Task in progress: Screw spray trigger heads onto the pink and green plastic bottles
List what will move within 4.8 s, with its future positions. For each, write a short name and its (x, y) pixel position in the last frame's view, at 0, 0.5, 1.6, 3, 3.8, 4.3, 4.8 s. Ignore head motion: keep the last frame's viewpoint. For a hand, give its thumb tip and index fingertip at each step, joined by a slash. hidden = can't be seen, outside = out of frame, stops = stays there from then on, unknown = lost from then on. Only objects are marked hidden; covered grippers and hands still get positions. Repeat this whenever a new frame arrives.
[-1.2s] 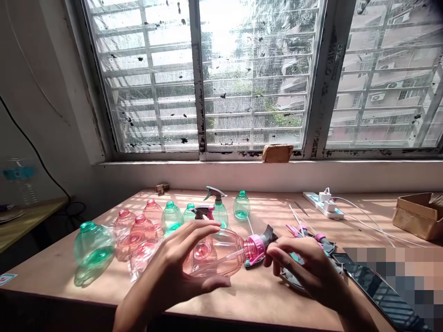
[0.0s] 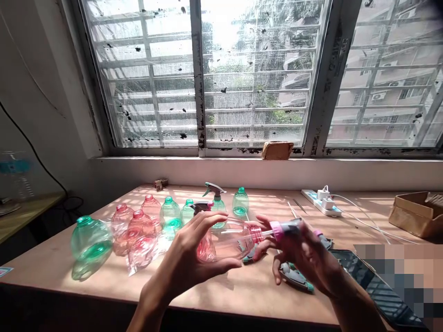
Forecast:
pink plastic bottle: (225, 243) (227, 241) (241, 249) (227, 229) (237, 234) (238, 232) (241, 228)
pink and grey spray trigger head: (292, 231) (287, 221) (315, 225) (295, 229) (303, 220) (307, 217) (317, 218)
left hand: (239, 263)/(231, 222) (241, 267)/(232, 221) (217, 267)/(217, 204) (206, 230)/(208, 204) (217, 259)/(202, 199) (208, 242)/(211, 204) (213, 236)/(212, 201)
right hand: (302, 221)/(254, 218) (273, 241)/(260, 250) (278, 242)/(273, 223) (284, 237)/(270, 229) (298, 219)/(292, 250) (301, 220)/(298, 249) (309, 224)/(305, 254)

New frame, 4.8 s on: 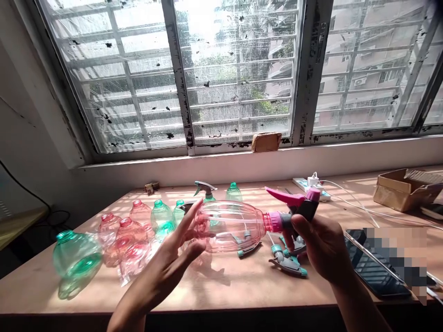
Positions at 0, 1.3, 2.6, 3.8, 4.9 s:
pink plastic bottle: (228, 227) (221, 234) (217, 235) (222, 236) outside
pink and grey spray trigger head: (300, 209) (297, 224) (283, 253) (278, 212) (205, 299)
left hand: (198, 240)/(198, 202) (198, 264)/(183, 207) (184, 213)/(214, 209) (229, 274)/(211, 215) (180, 324)/(191, 282)
right hand: (292, 216)/(292, 246) (284, 227)/(282, 252) (270, 258)/(258, 228) (277, 210)/(262, 212) (219, 299)/(215, 293)

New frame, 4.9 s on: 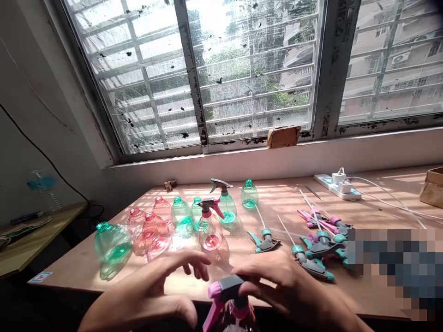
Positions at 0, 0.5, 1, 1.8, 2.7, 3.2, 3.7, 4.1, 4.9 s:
pink plastic bottle: (232, 322) (196, 279) (184, 238) stops
pink and grey spray trigger head: (227, 290) (169, 240) (167, 209) (168, 216) stops
pink plastic bottle: (155, 233) (155, 233) (155, 233) (155, 233) (156, 229) (151, 228) hidden (182, 255) (199, 253)
pink and grey spray trigger head: hidden hidden hidden hidden (322, 244) (322, 244) (306, 236) (303, 236) (339, 222)
teal and grey spray trigger head: (320, 245) hidden hidden (320, 244) (304, 214) (285, 219) stops
left hand: (203, 310)/(211, 273) (162, 241)/(158, 248) (164, 209)/(157, 218) (154, 205)/(157, 210) (165, 225)/(156, 218) unknown
right hand: (240, 292)/(235, 286) (265, 243)/(258, 234) (294, 246)/(286, 227) (334, 246)/(317, 228) (309, 217)/(301, 208) unknown

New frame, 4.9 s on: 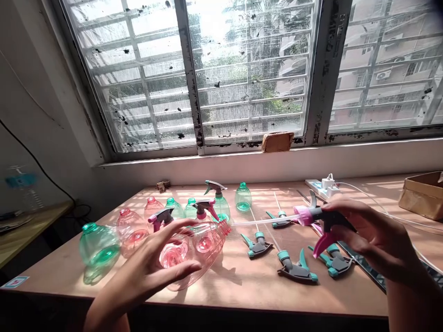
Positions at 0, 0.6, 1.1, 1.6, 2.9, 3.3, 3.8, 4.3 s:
pink plastic bottle: (192, 254) (220, 267) (218, 270) (222, 259) (224, 256) (226, 251) (238, 230) (240, 264)
pink and grey spray trigger head: (327, 224) (291, 254) (296, 268) (275, 241) (275, 246) (284, 287) (323, 271) (335, 229)
left hand: (192, 263)/(194, 224) (224, 294)/(228, 237) (220, 301)/(225, 242) (229, 298)/(232, 239) (226, 256)/(209, 203) (240, 280)/(233, 224) (209, 221)/(220, 208) (238, 294)/(195, 218)
right hand: (333, 228)/(328, 212) (295, 262)/(276, 239) (285, 254)/(272, 246) (270, 249)/(276, 261) (255, 253)/(256, 237) (256, 265)/(244, 256) (274, 252)/(272, 224) (325, 252)/(289, 236)

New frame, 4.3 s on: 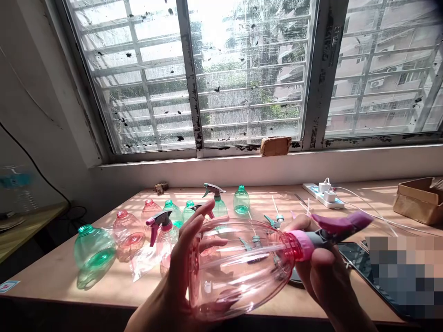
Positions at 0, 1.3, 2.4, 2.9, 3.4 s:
pink plastic bottle: (239, 267) (252, 244) (235, 248) (229, 251) (225, 252)
pink and grey spray trigger head: (331, 232) (353, 242) (341, 287) (330, 287) (320, 275)
left hand: (236, 297)/(196, 221) (217, 325)/(200, 209) (200, 274)/(209, 214) (200, 268)/(210, 211) (208, 279)/(205, 212)
right hand: (322, 255)/(286, 240) (302, 246)/(294, 241) (286, 274)/(281, 243) (274, 284)/(277, 245) (270, 262)/(271, 254)

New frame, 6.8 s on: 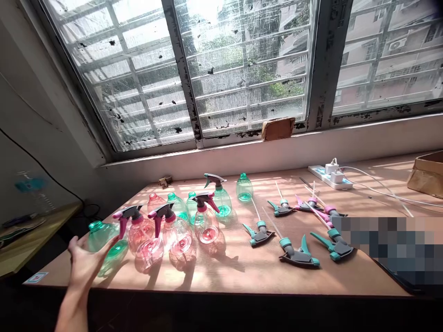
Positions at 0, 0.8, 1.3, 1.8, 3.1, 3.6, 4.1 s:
green plastic bottle: (105, 243) (149, 231) (192, 219) (193, 234) (223, 239) (227, 228) (231, 234)
teal and grey spray trigger head: (260, 236) (260, 236) (252, 236) (408, 199) (308, 211) (307, 201) (309, 199)

